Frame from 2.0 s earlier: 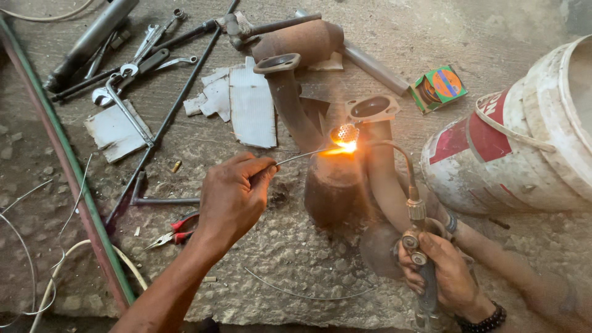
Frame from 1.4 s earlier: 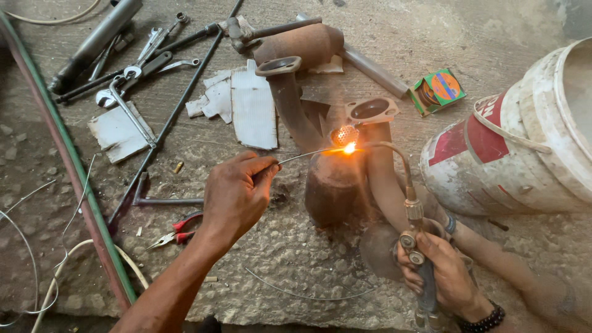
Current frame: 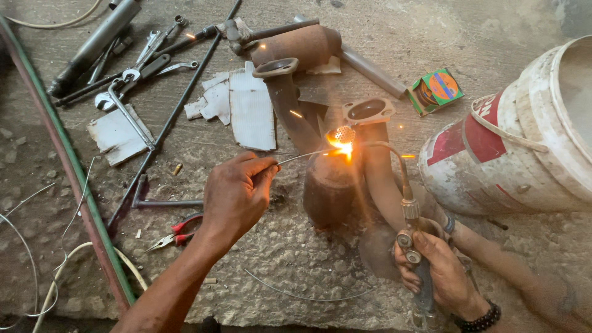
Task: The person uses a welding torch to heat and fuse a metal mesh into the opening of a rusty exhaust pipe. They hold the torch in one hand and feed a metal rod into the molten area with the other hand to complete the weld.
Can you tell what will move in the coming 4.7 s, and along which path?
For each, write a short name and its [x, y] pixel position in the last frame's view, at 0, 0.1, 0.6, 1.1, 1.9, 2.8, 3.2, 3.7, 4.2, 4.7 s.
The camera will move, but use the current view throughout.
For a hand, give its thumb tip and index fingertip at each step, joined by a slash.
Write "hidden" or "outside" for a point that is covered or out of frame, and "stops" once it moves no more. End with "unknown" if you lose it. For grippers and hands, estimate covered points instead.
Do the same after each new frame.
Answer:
gas welding torch: [411, 212] [410, 212] [410, 211] [411, 211] [409, 211] [411, 204] [424, 203] [413, 198] [415, 198] [410, 199]
thin metal filler rod: [300, 156] [300, 156] [299, 157] [299, 156] [299, 157] [277, 157] [266, 156] [302, 178] [343, 171] [349, 169]
left hand: [275, 168]/[279, 164] [274, 168]/[279, 166] [273, 171]/[263, 190] [277, 170]/[259, 189] [275, 169]/[256, 191] [252, 178]/[254, 166] [234, 184]/[237, 170] [276, 218]/[287, 212] [330, 198]/[323, 195] [336, 193]/[331, 191]
right hand: [416, 233]/[407, 258] [415, 233]/[403, 256] [414, 233]/[406, 257] [414, 233]/[404, 256] [412, 233]/[403, 257] [415, 231]/[401, 248] [433, 228]/[415, 248] [418, 226]/[409, 238] stops

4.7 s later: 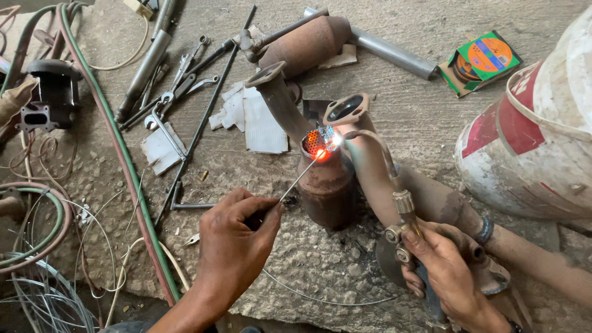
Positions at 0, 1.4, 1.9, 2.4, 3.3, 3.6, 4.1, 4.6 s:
thin metal filler rod: [297, 179] [297, 180] [298, 179] [297, 179] [304, 174] [303, 173] [307, 169] [306, 166]
left hand: [280, 206]/[279, 203] [281, 206]/[280, 201] [282, 204]/[281, 202] [281, 201]/[281, 199] [286, 200]/[287, 196] [286, 199]/[284, 195] [288, 196]/[290, 191] [286, 193]/[287, 191]
right hand: [406, 233]/[403, 249] [409, 231]/[407, 250] [409, 232]/[405, 247] [410, 234]/[404, 248] [409, 232]/[406, 246] [410, 232]/[403, 246] [410, 233]/[400, 244] [409, 232]/[393, 240]

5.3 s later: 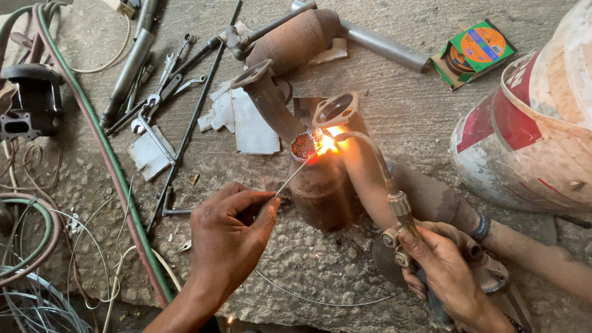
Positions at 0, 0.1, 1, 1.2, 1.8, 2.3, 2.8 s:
thin metal filler rod: [294, 174] [295, 174] [297, 173] [297, 173] [296, 166] [288, 153] [278, 152]
left hand: [275, 201]/[278, 198] [276, 201]/[278, 199] [278, 199]/[281, 198] [278, 199]/[281, 200] [274, 199]/[274, 195] [268, 198]/[245, 157] [257, 195]/[224, 148]

